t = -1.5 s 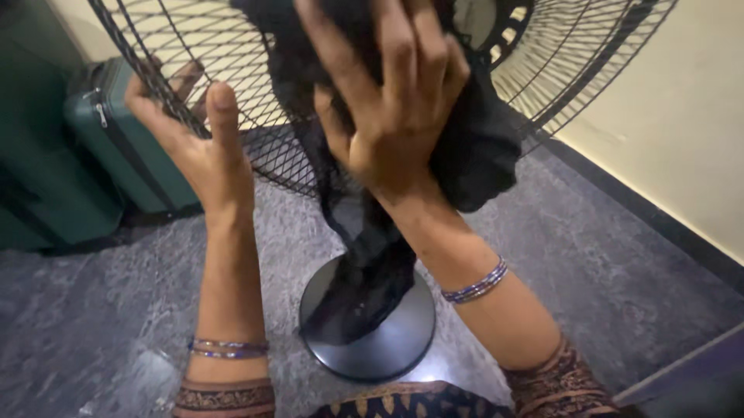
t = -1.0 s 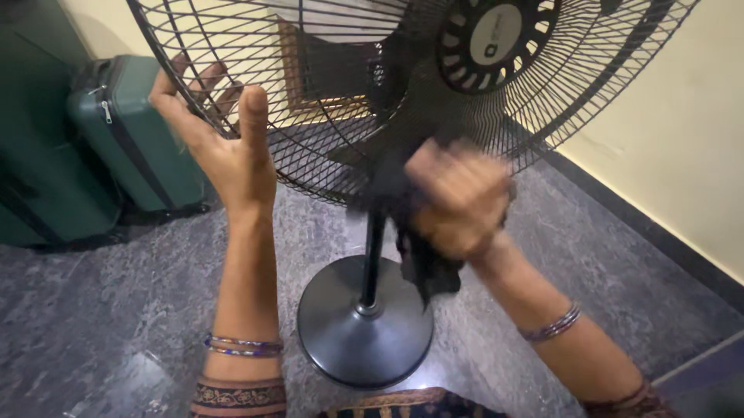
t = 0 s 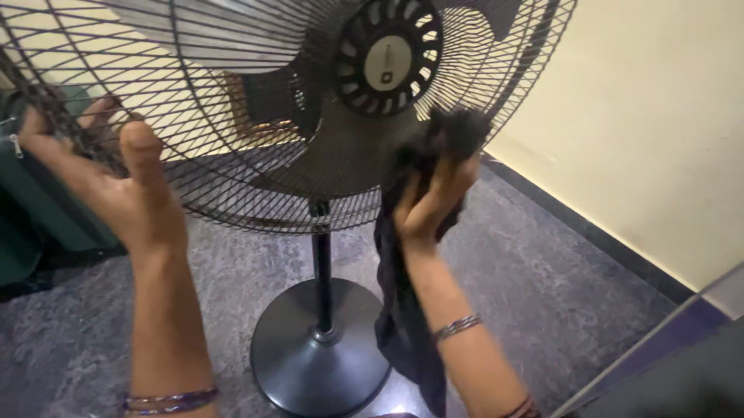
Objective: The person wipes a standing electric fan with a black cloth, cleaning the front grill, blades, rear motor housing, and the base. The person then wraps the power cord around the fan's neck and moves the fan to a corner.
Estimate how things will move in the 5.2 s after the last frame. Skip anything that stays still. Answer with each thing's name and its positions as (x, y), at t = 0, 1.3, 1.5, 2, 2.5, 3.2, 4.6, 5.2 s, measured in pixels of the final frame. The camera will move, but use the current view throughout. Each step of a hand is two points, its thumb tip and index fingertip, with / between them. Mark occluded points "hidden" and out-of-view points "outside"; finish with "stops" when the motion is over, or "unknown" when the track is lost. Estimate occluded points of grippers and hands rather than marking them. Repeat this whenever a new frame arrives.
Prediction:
black cloth: (413, 226) (302, 230) (346, 251) (435, 191) (460, 219) (339, 260) (379, 352) (375, 381)
black pedestal fan: (325, 145) (329, 150) (337, 144) (341, 151) (358, 140) (358, 235) stops
left hand: (148, 141)/(63, 106) (153, 143)/(79, 105) (158, 145)/(71, 108) (178, 151)/(97, 109) (221, 130)/(145, 99) (293, 258)/(257, 235) (333, 342)/(313, 323) (296, 415)/(276, 382)
right hand: (413, 170)/(446, 134) (229, 256)/(221, 239) (337, 225)/(336, 209) (428, 164)/(449, 142) (462, 186)/(474, 171) (347, 187)/(384, 178) (391, 314)/(396, 295) (341, 393)/(320, 376)

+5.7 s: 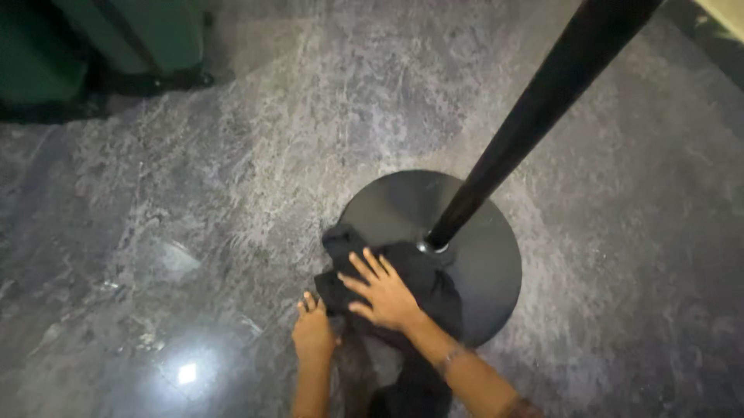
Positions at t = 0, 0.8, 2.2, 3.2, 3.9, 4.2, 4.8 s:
black cloth: (413, 296) (503, 349) (488, 255) (498, 384) (417, 322) (402, 280) (488, 373)
black pedestal fan: (523, 128) (523, 128) (503, 118) (506, 151) (497, 152) stops
left hand: (335, 338)/(320, 290) (350, 314)/(331, 269) (467, 213)/(459, 203) (465, 224)/(443, 192) (314, 347)/(305, 308) (309, 352)/(305, 312) (333, 351)/(317, 299)
right hand: (350, 305)/(343, 270) (480, 299)/(501, 279) (424, 223)/(424, 203) (446, 376)/(445, 342) (351, 332)/(347, 293) (334, 266)/(338, 232) (495, 355)/(488, 330)

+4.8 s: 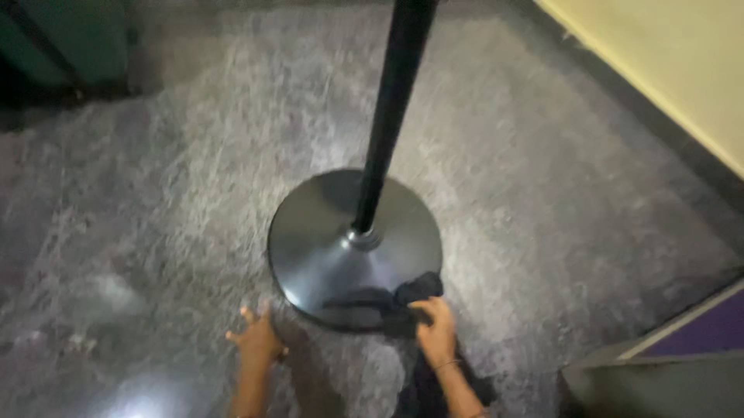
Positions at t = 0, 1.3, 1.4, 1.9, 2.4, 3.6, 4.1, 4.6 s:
black cloth: (418, 337) (388, 201) (392, 198) (384, 210) (494, 206) hidden hidden hidden
black pedestal fan: (392, 116) outside outside outside outside hidden hidden hidden
left hand: (283, 354)/(263, 307) outside outside outside (427, 105)/(432, 47) unknown
right hand: (423, 321)/(414, 300) (391, 154)/(408, 112) (412, 101)/(412, 86) (352, 177)/(390, 160) (571, 164)/(584, 146) unknown

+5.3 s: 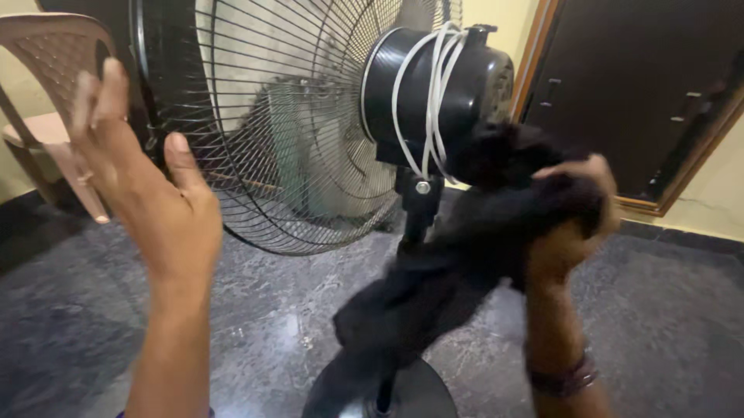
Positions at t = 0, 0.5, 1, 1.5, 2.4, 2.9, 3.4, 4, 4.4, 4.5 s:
black cloth: (471, 250) (535, 233) (540, 163) (586, 302) (623, 247) (513, 167) (516, 141) (499, 242) (543, 177) (531, 181)
black pedestal fan: (401, 163) (440, 163) (443, 154) (443, 154) (443, 154) (439, 163) (442, 153) (448, 146) (451, 154) (455, 156)
white power cord: (430, 104) (464, 96) (464, 80) (491, 171) (495, 317) (454, 284) stops
left hand: (172, 133)/(120, 77) (466, 88)/(423, 56) (482, 48)/(462, 8) (464, 43)/(456, 26) (450, 393)/(455, 365) (445, 43)/(454, 17) (448, 49)/outside (481, 48)/outside (501, 88)/(477, 16) (502, 90)/(477, 17)
right hand: (565, 183)/(540, 186) (542, 107)/(516, 123) outside (621, 208)/(598, 209) (727, 105)/(703, 125) (536, 21)/outside (555, 75)/(626, 8) (496, 201)/(500, 162) (581, 70)/(569, 23) (580, 83)/(565, 35)

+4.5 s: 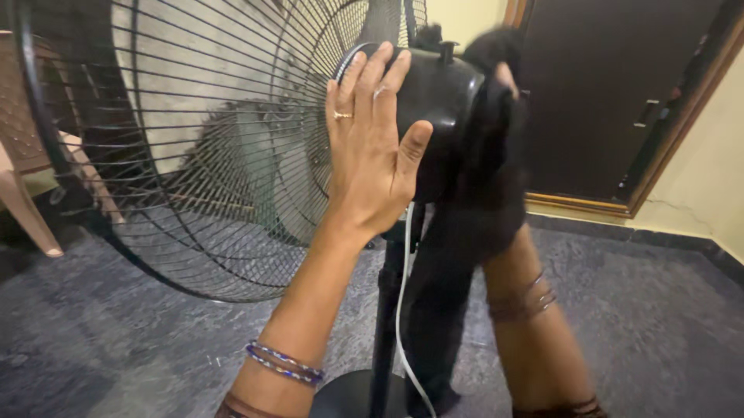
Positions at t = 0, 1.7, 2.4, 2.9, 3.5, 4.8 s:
black cloth: (471, 209) (332, 170) (315, 233) (344, 298) (341, 294) (367, 267)
black pedestal fan: (401, 186) (360, 170) (358, 181) (359, 189) (367, 186) (325, 193)
left hand: (428, 128)/(403, 57) (205, 154)/(151, 108) (206, 154)/(148, 106) (216, 165)/(150, 111) (298, 225)/(135, 198) (238, 204)/(184, 144)
right hand: (503, 115)/(487, 70) (269, 20)/outside (262, 110)/(267, 48) (329, 222)/(334, 211) (324, 238)/(336, 224) (421, 144)/(415, 135)

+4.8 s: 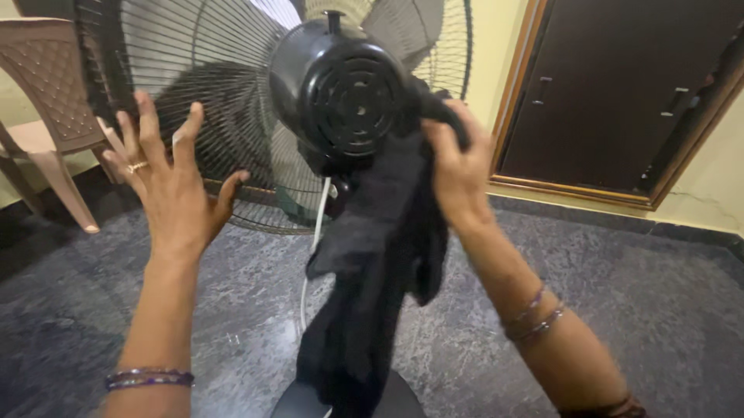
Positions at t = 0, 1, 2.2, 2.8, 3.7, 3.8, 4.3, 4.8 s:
black cloth: (378, 238) hidden (394, 276) (410, 230) (394, 271) (375, 270) (384, 262) (391, 280)
black pedestal fan: (337, 163) (355, 180) (354, 189) (346, 184) (364, 196) (366, 185) stops
white power cord: (308, 273) (308, 273) (308, 273) (308, 273) (308, 273) (308, 273) (317, 283) (245, 286)
left hand: (250, 172)/(195, 109) (446, 67)/outside (435, 71)/(362, 29) (385, 59)/(331, 16) (330, 118)/(324, 93) (314, 141)/(303, 101) (321, 274)/(320, 245) (249, 282)/(268, 276)

